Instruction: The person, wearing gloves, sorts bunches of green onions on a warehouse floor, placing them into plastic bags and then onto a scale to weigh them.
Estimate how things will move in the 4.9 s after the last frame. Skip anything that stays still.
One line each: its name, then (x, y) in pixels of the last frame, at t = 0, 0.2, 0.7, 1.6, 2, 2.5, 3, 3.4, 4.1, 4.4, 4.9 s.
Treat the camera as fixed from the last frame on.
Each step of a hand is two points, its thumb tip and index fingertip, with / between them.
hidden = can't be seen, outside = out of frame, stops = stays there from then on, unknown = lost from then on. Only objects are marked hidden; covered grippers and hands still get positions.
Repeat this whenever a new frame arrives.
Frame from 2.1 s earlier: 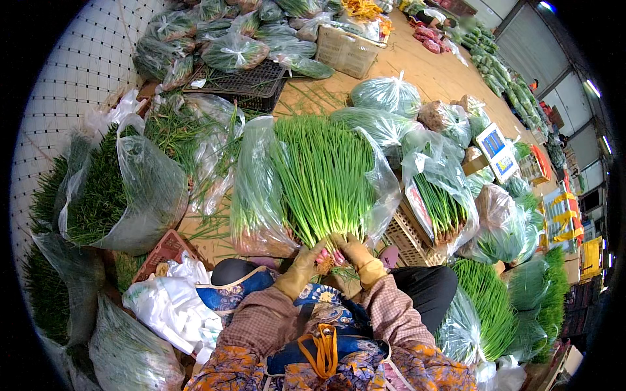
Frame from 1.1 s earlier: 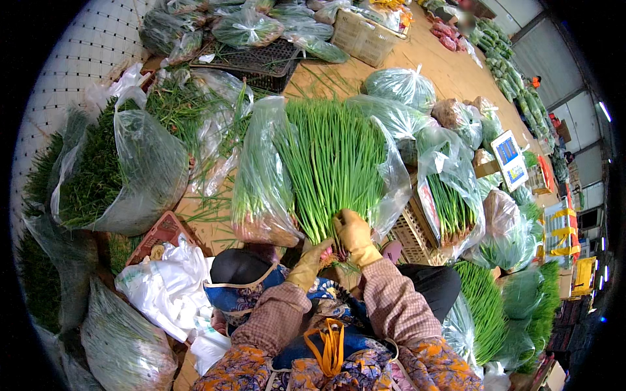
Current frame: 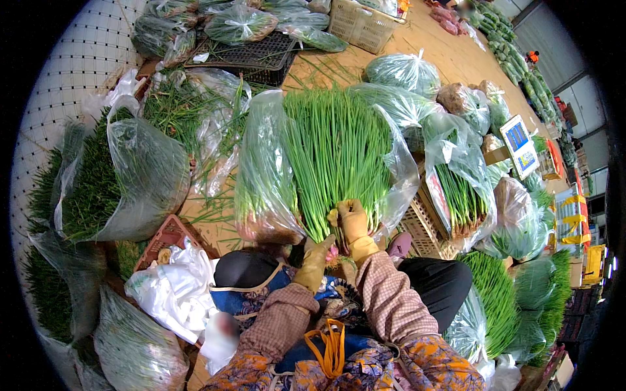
bunch of green onions: (318, 191) (326, 187) (328, 186) (328, 185) (328, 186) (334, 188) (326, 187) (335, 186) (332, 182) stops
left hand: (336, 235)/(336, 243) (337, 237)/(337, 243) (336, 234)/(331, 234) (333, 237)/(314, 234) (334, 229)/(304, 222) (335, 236)/(305, 227) (331, 230)/(303, 224) (342, 236)/(322, 229) (335, 235)/(309, 229) (338, 236)/(308, 230) (338, 231)/(301, 224)
right hand: (343, 203)/(343, 204) (330, 217)/(337, 218) (362, 266)/(363, 263) (308, 235)/(308, 236) (350, 195)/(356, 194) (317, 268)/(315, 260) (353, 196)/(358, 196) (332, 231)/(333, 234) (303, 205)/(313, 203) (302, 211)/(307, 212) (365, 207)/(362, 208)

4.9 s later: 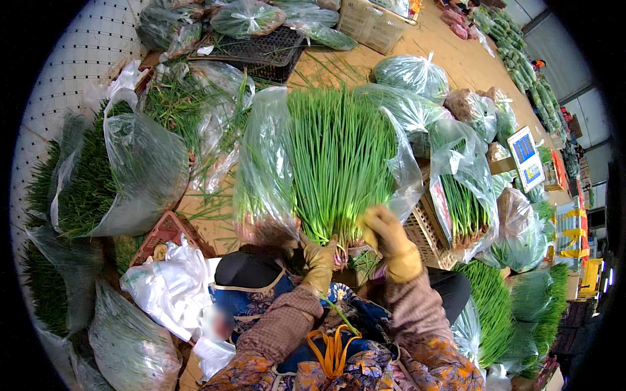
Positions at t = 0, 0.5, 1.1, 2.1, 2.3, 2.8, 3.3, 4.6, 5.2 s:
bunch of green onions: (329, 186) (331, 187) (313, 183) (312, 184) (302, 185) (310, 182) (310, 187) (369, 196) (393, 202)
left hand: (336, 237)/(298, 228) (326, 235)/(302, 223) (315, 230)/(335, 231) (322, 231)/(343, 234) (317, 234)/(336, 235) (332, 239)/(350, 246) (321, 234)/(338, 247) (367, 283)/(333, 242) (369, 278)/(351, 242)
right hand: (364, 216)/(361, 217) (332, 238)/(346, 233) (332, 250)/(343, 226) (379, 221)/(378, 222) (331, 231)/(348, 222) (342, 242)/(353, 217) (352, 236)/(357, 227) (352, 267)/(340, 262) (373, 276)/(352, 273)

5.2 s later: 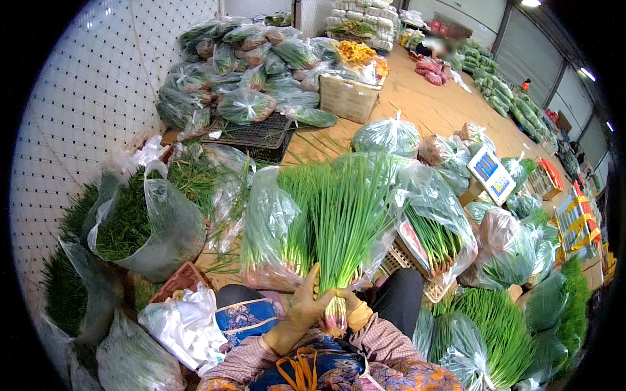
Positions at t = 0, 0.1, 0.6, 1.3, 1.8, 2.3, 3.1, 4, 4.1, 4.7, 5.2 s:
bunch of green onions: (344, 235) (347, 232) (356, 234) (367, 240) (366, 243) (363, 245) (357, 246) (274, 237) (282, 235) (377, 202) (422, 208)
clear plastic bag: (432, 213) (432, 213) (432, 213) (432, 213) (432, 213) (432, 213) (432, 213) (432, 213) (432, 213) (432, 213) (446, 199)
left hand: (333, 293)/(316, 267) (323, 289)/(318, 272) (339, 227)/(331, 228) (349, 255)/(338, 250) (341, 250)/(339, 253) (342, 255)/(339, 256) (351, 256)/(347, 253) (362, 265)/(352, 234) (368, 263)/(359, 231) (391, 190)/(387, 177) (409, 136)/(407, 144)
right hand: (339, 294)/(324, 294) (343, 291)/(324, 288) (349, 303)/(326, 291) (360, 306)/(336, 296) (363, 304)/(337, 298) (359, 302)/(335, 298) (355, 306)/(332, 301) (367, 247)/(365, 214) (373, 245)/(372, 215) (426, 239)/(433, 224) (446, 242)/(449, 238)

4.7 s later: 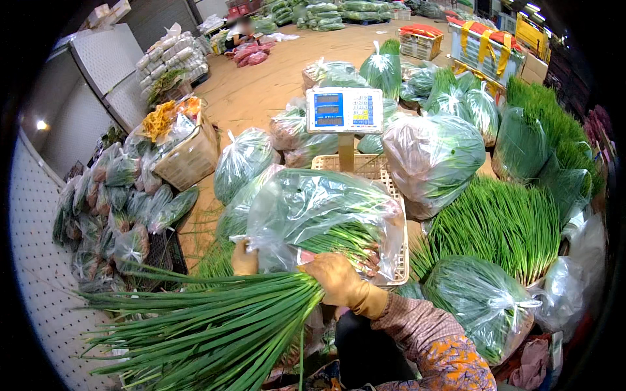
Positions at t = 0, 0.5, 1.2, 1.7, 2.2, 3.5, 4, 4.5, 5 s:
bunch of green onions: (225, 313) (308, 217) (308, 221) (332, 247) stops
clear plastic bag: (323, 210) (303, 212) (302, 210) (299, 236) stops
left hand: (257, 245)/(244, 235) (188, 220)/(200, 224) (220, 214)/(218, 207) (206, 316)/(202, 306) (265, 363)/(263, 356) (276, 381)/(278, 363) (272, 379)/(275, 372) (279, 377)/(275, 367) (273, 377)/(271, 368)
right hand: (314, 284)/(304, 267) (363, 223)/(363, 215) (361, 241)/(362, 213) (328, 276)/(331, 264) (300, 336)/(305, 328) (271, 385)/(269, 363) (272, 367)/(270, 354) (242, 342)/(250, 336) (255, 325)/(255, 329)

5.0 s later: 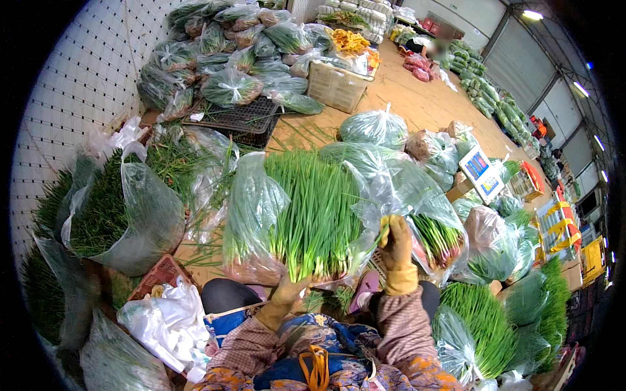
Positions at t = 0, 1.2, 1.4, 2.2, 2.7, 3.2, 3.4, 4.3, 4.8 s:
bunch of green onions: (308, 223) (323, 231) (307, 226) (382, 219) (418, 218) hidden hidden hidden hidden
clear plastic bag: (414, 203) (414, 203) (414, 203) (434, 201) (435, 192) (428, 188) (421, 183) (416, 196) (406, 197)
left hand: (313, 277)/(313, 270) (326, 300)/(313, 291) (337, 310)/(327, 291) (398, 164)/(395, 166) (399, 161)/(390, 148) (357, 250)/(357, 235) (415, 232)/(414, 214) (299, 228)/(292, 223) (290, 229)/(287, 225)
right hand: (390, 222)/(382, 225) (310, 277)/(329, 260) (321, 274)/(333, 252) (428, 230)/(424, 214) (441, 234)/(452, 221) (432, 178)/(436, 171) (430, 178)/(430, 170) (420, 193)/(419, 194) (425, 197)/(426, 196)

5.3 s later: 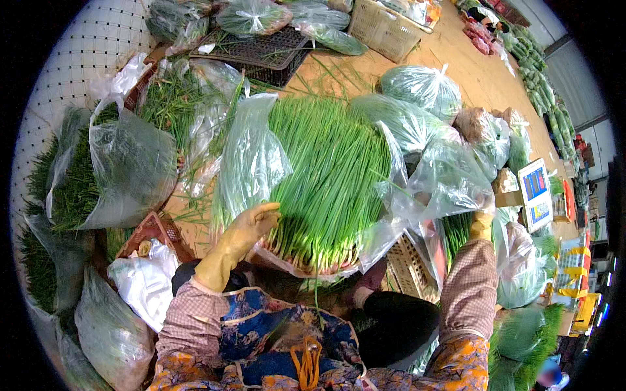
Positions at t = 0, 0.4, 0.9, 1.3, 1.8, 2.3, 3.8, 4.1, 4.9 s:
bunch of green onions: hidden hidden (341, 209) (376, 201) (299, 204) (292, 215) (298, 225) (303, 202) (321, 223)
clear plastic bag: (445, 186) (456, 196) stops
left hand: (278, 217)/(280, 205) (281, 225)/(281, 204) (285, 224)/(283, 202) (291, 230)/(292, 212) (308, 280)/(323, 259) (296, 271)/(317, 281) (294, 280)/(318, 272) (309, 288)/(309, 261) (304, 277)/(313, 272)
right hand: (479, 192)/(483, 189) (350, 284)/(357, 273) (319, 259)/(337, 251) (371, 241)/(363, 241) (314, 281)/(330, 259) (318, 272)/(321, 261) (375, 359)/(377, 359) (328, 301)/(344, 267) (322, 263)/(342, 255)

